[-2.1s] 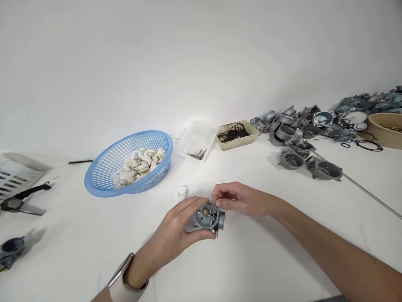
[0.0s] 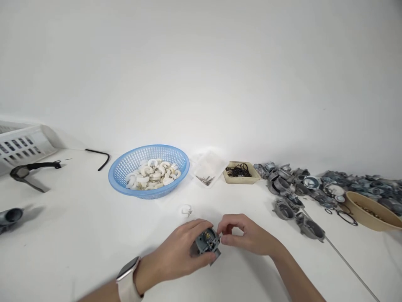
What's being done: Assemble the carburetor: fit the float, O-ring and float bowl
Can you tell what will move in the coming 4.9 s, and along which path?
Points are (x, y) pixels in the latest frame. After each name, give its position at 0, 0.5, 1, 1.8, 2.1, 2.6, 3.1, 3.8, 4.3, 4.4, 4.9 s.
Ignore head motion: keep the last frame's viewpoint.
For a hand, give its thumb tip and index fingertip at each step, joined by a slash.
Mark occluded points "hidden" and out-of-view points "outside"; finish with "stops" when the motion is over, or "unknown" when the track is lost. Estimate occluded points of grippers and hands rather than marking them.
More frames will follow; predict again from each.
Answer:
clear plastic tray of pins: (209, 169) (206, 169) (210, 178) (214, 202) (203, 175) (199, 170) stops
beige tray of black O-rings: (241, 173) (241, 173) (241, 173) (241, 173) (241, 173) (241, 173) (236, 180) (234, 201) (233, 207) stops
left hand: (212, 255)/(217, 232) (212, 264)/(211, 232) (213, 262)/(212, 231) (210, 258)/(213, 235) (210, 259)/(212, 235) (211, 260)/(212, 234) (211, 261)/(212, 235) (212, 248)/(211, 235) (215, 245)/(204, 238) (216, 246)/(204, 234) (217, 247)/(207, 209)
right hand: (221, 240)/(218, 237) (210, 191)/(208, 189) (215, 197)/(214, 200) (225, 217)/(223, 222) (213, 191)/(211, 194) (223, 182)/(219, 176) (237, 188)/(237, 190) (225, 214)/(224, 220) (221, 226)/(222, 236) (222, 225)/(221, 235) (219, 224)/(217, 232)

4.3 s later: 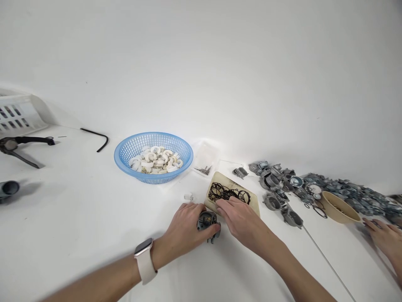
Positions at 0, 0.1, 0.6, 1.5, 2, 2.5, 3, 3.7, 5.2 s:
beige tray of black O-rings: (232, 195) (232, 195) (231, 194) (233, 196) (232, 195) (232, 196) (232, 197) (232, 198) (239, 170)
left hand: (217, 225)/(207, 219) (218, 226)/(206, 216) (219, 226)/(210, 195) (219, 226)/(203, 191) (219, 225)/(209, 200) (219, 225)/(212, 206) (219, 225)/(212, 203) stops
right hand: (223, 209)/(223, 218) (224, 209)/(223, 217) (222, 208)/(220, 214) (223, 205)/(222, 212) (221, 206)/(221, 215) (221, 206)/(223, 215) (223, 205)/(227, 216) (223, 206)/(228, 216) (256, 227)/(255, 231)

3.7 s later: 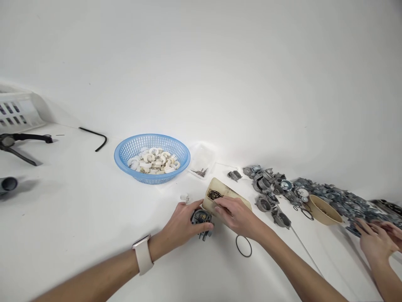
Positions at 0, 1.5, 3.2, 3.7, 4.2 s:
beige tray of black O-rings: (225, 198) (232, 173) stops
small grey metal part: (234, 175) (234, 175) hidden (249, 150) (284, 174)
left hand: (212, 226)/(206, 202) (211, 224)/(206, 202) (207, 223)/(202, 204) (209, 221)/(205, 207) (211, 224)/(208, 212)
right hand: (218, 206)/(222, 215) (248, 227)/(246, 232) (226, 159)/(229, 158) (248, 151)/(249, 151) (276, 169)/(278, 168)

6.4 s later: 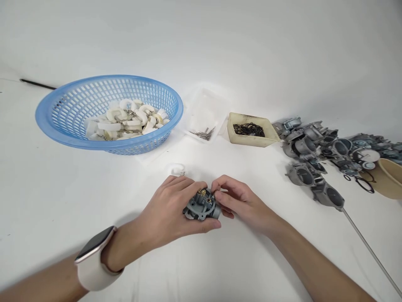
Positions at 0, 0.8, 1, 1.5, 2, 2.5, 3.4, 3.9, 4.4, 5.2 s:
grey carburetor body: (202, 206) (197, 222) (200, 216) (196, 214) (195, 212) (197, 213) (198, 213) (198, 213) (201, 213) (203, 218)
thin metal float pin: (212, 193) (227, 201) (217, 205) (216, 207) (208, 202) stops
left hand: (217, 222)/(208, 194) (209, 238)/(210, 213) (208, 237)/(210, 200) (204, 234)/(201, 192) (209, 239)/(200, 196) (210, 236)/(199, 200) (206, 230)/(211, 192) (204, 229)/(212, 192) (209, 228)/(212, 193) (220, 246)/(202, 200)
right hand: (216, 192)/(214, 197) (231, 203)/(230, 213) (224, 205)/(222, 210) (223, 211)/(217, 213) (216, 205)/(211, 210) (218, 206)/(215, 213) (219, 208)/(216, 213) (220, 206)/(217, 213) (219, 204)/(217, 214) (219, 207)/(214, 211)

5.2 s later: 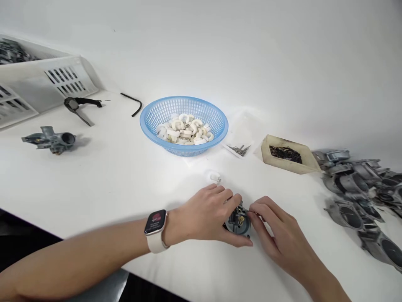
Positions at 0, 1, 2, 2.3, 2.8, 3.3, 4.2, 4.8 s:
grey carburetor body: (238, 221) (237, 219) (238, 223) (239, 224) (238, 224) (234, 228) (236, 227) (240, 230)
white plastic float: (214, 177) (214, 177) (214, 177) (214, 177) (214, 177) (213, 176) (255, 219) (262, 218)
thin metal float pin: (247, 211) (248, 213) (249, 216) (250, 216) (251, 218) hidden hidden hidden
left hand: (255, 249)/(238, 206) (250, 246)/(240, 208) (253, 250)/(241, 211) (251, 251)/(242, 213) (248, 254)/(252, 214) (246, 256)/(243, 216) (249, 251)/(243, 215) (253, 249)/(245, 215)
right hand: (255, 216)/(251, 218) (253, 215)/(255, 226) (253, 219)/(260, 232) (256, 220)/(258, 229) (259, 221)/(252, 224) (214, 186)/(211, 172) (253, 201)/(257, 213) (262, 193)/(263, 209)

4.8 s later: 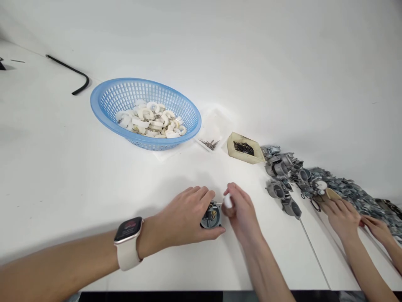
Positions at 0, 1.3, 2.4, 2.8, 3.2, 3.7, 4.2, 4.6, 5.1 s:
white plastic float: (227, 201) (223, 207) (230, 203) (230, 202) (255, 202) (239, 208) (255, 211) (226, 189) (224, 185)
left hand: (221, 228)/(215, 202) (218, 232)/(214, 206) (218, 232)/(212, 208) (220, 232)/(212, 209) (219, 232)/(211, 208) (218, 231)/(211, 206) (215, 231)/(209, 208) (215, 234)/(216, 198) (211, 238)/(216, 194)
right hand: (229, 181)/(229, 194) (225, 186)/(226, 201) (231, 185)/(231, 198) (236, 185)/(236, 198) (241, 185)/(242, 197) (238, 188)/(240, 203) (249, 192)/(251, 208) (225, 182)/(223, 187) (231, 185)/(226, 182)

